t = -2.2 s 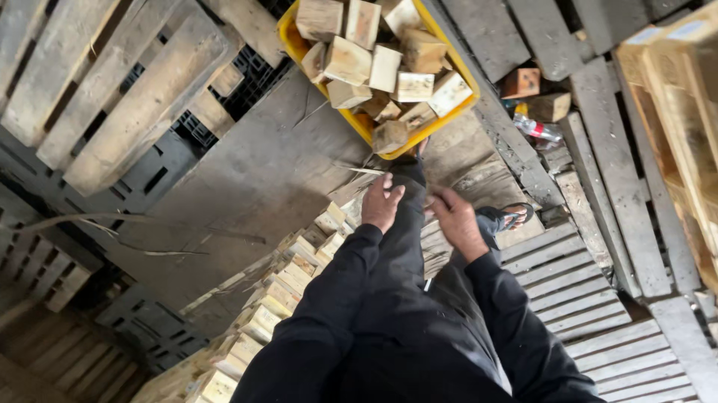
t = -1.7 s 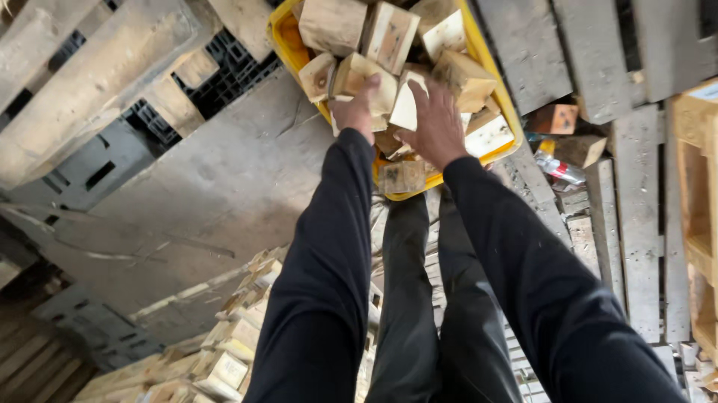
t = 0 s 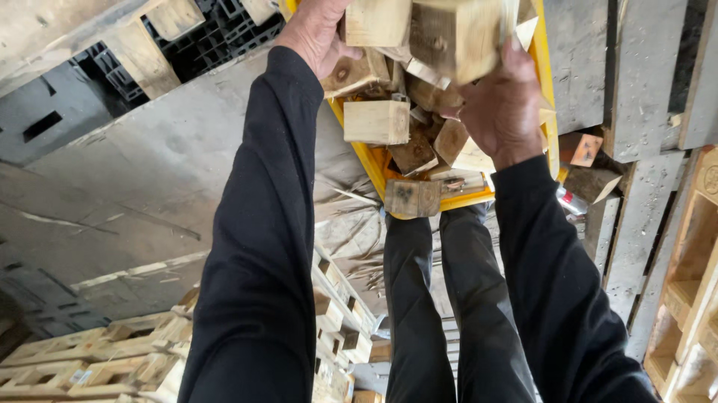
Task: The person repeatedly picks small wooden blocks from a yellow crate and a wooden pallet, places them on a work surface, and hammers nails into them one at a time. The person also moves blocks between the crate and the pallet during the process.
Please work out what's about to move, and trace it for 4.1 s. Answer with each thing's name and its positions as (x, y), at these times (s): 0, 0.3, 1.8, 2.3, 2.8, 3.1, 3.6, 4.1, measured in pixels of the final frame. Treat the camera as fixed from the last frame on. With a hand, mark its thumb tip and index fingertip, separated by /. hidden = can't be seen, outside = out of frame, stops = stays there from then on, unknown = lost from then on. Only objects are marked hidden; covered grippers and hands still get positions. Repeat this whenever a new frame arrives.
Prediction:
bunch of wooden blocks: (432, 31) (426, 25) outside outside stops
pale weathered wooden block: hidden hidden hidden hidden (372, 118) (372, 118) (381, 113) (555, 313)
left hand: outside outside outside outside (512, 340)/(510, 328) (409, 216)/(379, 187) (367, 133)/(353, 81) (494, 247)/(520, 252)
right hand: (508, 53)/(483, 21) (533, 24)/outside outside outside (540, 372)/(538, 353) (464, 293)/(462, 276) (438, 280)/(436, 267) (565, 339)/(559, 279)

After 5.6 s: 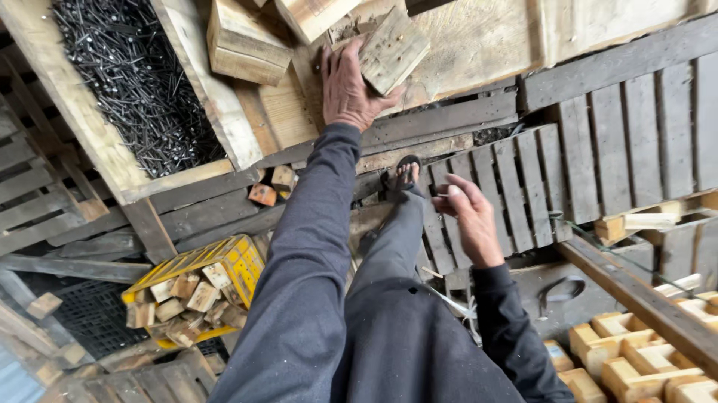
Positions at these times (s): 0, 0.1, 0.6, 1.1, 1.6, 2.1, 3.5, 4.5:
pale weathered wooden block: (394, 50) (393, 53) (402, 60) (425, 66) (390, 50) (317, 157) outside outside
tan wooden block with brown streak: (314, 13) (314, 13) (314, 13) outside outside (399, 45) hidden hidden
left hand: (407, 101)/(362, 37) (407, 105)/(364, 43) (420, 114)/(383, 52) (423, 118)/(395, 56) (414, 90)/(353, 62) (358, 159)/(305, 195) (433, 13)/(354, 22) (432, 6)/(358, 25)
right hand: (455, 191)/(448, 177) (442, 180)/(434, 168) (416, 53)/(425, 12) outside outside (426, 100)/(395, 47) outside (575, 4)/(569, 6)

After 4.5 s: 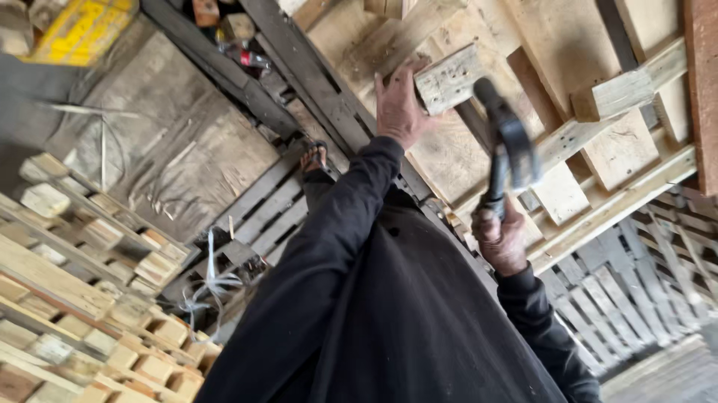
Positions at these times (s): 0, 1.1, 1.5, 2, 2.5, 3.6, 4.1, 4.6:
claw hammer with black grip: (500, 162) (519, 145) (535, 150) (499, 132) (491, 135) (520, 106) (482, 210) (421, 183)
pale weathered wooden block: (450, 79) (449, 80) (445, 75) (440, 82) (444, 77) (464, 112) stops
tan wooden block with brown streak: hidden hidden hidden hidden hidden (418, 85) (421, 81) (356, 81)
left hand: (447, 115)/(418, 64) (375, 85)/(376, 100) (427, 117)/(394, 65) (423, 127)/(392, 65) (423, 118)/(386, 59) (405, 147)/(383, 89) (402, 108)/(416, 52) (333, 75)/(368, 94)
right hand: (480, 200)/(476, 199) (486, 189)/(474, 195) (506, 211)/(495, 200) (494, 193)/(481, 200) (479, 180)/(470, 188) (504, 138)/(508, 152) (478, 249)/(483, 244) (418, 223)/(425, 222)

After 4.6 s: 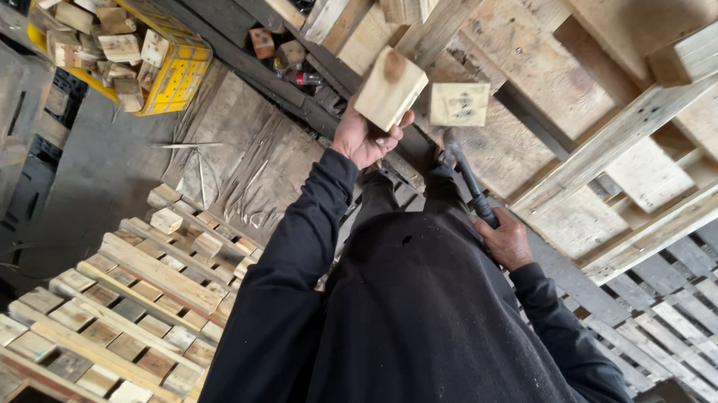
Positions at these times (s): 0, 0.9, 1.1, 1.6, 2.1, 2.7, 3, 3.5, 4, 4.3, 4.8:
claw hammer with black grip: (469, 181) (491, 194) (496, 194) (510, 194) (688, 331) (591, 243) (552, 179) (504, 193) (467, 155) (519, 178) (504, 158)
tan wooden block with brown streak: (390, 88) (465, 88) (476, 92) (461, 106) (468, 101) (473, 102) (471, 102) (444, 66) (417, 82) (452, 99) (448, 91)
left hand: (368, 86)/(405, 98) (435, 87)/(427, 41) (460, 132)/(466, 88) (460, 137)/(452, 78) (458, 132)/(442, 79) (461, 133)/(448, 79) (469, 129)/(444, 74) (448, 101)/(398, 60) (387, 78)/(387, 78) (412, 79)/(450, 111) (447, 140)/(388, 91)
right hand: (474, 221)/(484, 219) (477, 235)/(479, 239) (481, 236)/(483, 240) (496, 243)/(499, 242) (610, 292)/(589, 249) (536, 234)/(522, 226) (528, 235)/(513, 229) (501, 234)/(488, 239) (474, 197)/(467, 208) (501, 221)/(489, 221) (499, 210)/(488, 211)

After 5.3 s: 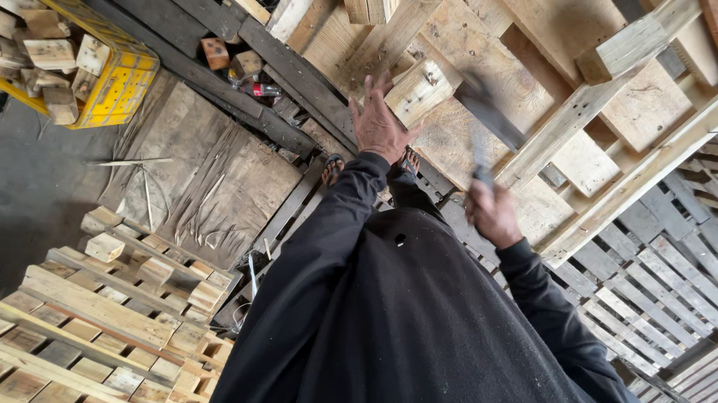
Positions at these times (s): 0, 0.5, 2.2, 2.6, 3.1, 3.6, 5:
claw hammer with black grip: (479, 146) (486, 147) (467, 140) (640, 220) (644, 240) (456, 143) (469, 159)
tan wooden block with brown streak: (418, 92) (418, 92) (431, 79) (432, 76) (435, 78) (434, 77) (572, 7)
left hand: (421, 125)/(383, 78) (422, 126)/(383, 77) (430, 116)/(393, 62) (427, 115)/(395, 62) (427, 115)/(397, 64) (425, 111)/(396, 65) outside
right hand: (488, 185)/(479, 184) (498, 177)/(484, 186) (481, 178)/(476, 199) (563, 224)/(535, 178) (557, 238)/(534, 195) (452, 183)/(444, 198) (469, 192)/(467, 199)

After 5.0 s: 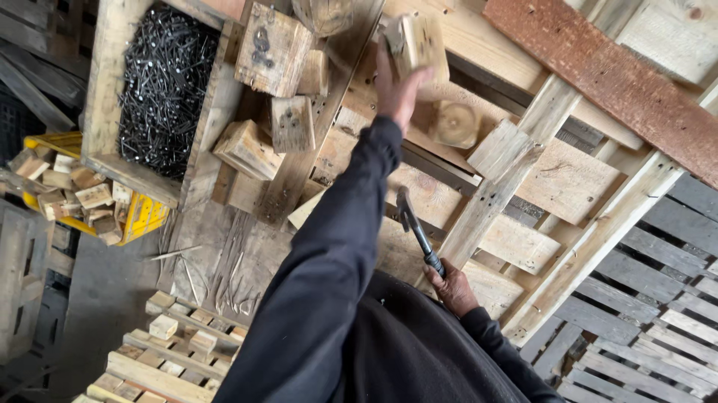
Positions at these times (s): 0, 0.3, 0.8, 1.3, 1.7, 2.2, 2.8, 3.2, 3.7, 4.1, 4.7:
claw hammer with black grip: (421, 235) (418, 226) (404, 204) (404, 204) (409, 190) (417, 181) (338, 286) outside outside (342, 269) (338, 265)
pale weathered wooden block: (307, 210) (320, 228) (341, 258) (363, 288) (328, 200) (328, 200) hidden hidden hidden hidden hidden
yellowish wooden block: (416, 47) (377, 134) (321, 217) (327, 206) (289, 206) (305, 221) (327, 202) (340, 197) stops
left hand: (427, 72)/(375, 45) (369, 179)/(329, 125) (321, 249)/(299, 212) (336, 233)/(302, 194) (271, 223)/(283, 215) (288, 242)/(281, 211) (336, 227)/(295, 195) (348, 223)/(307, 192) (349, 219)/(304, 187) (349, 220)/(307, 188) (351, 222)/(307, 194)
right hand: (426, 268)/(432, 270) (423, 267)/(436, 259) (327, 232)/(341, 201) (377, 282)/(375, 276) (432, 217)/(447, 196) (435, 210)/(452, 191) (375, 304)/(384, 298) (413, 402)/(408, 385) (414, 367)/(411, 337) (401, 289)/(408, 280) (385, 274)/(405, 276)

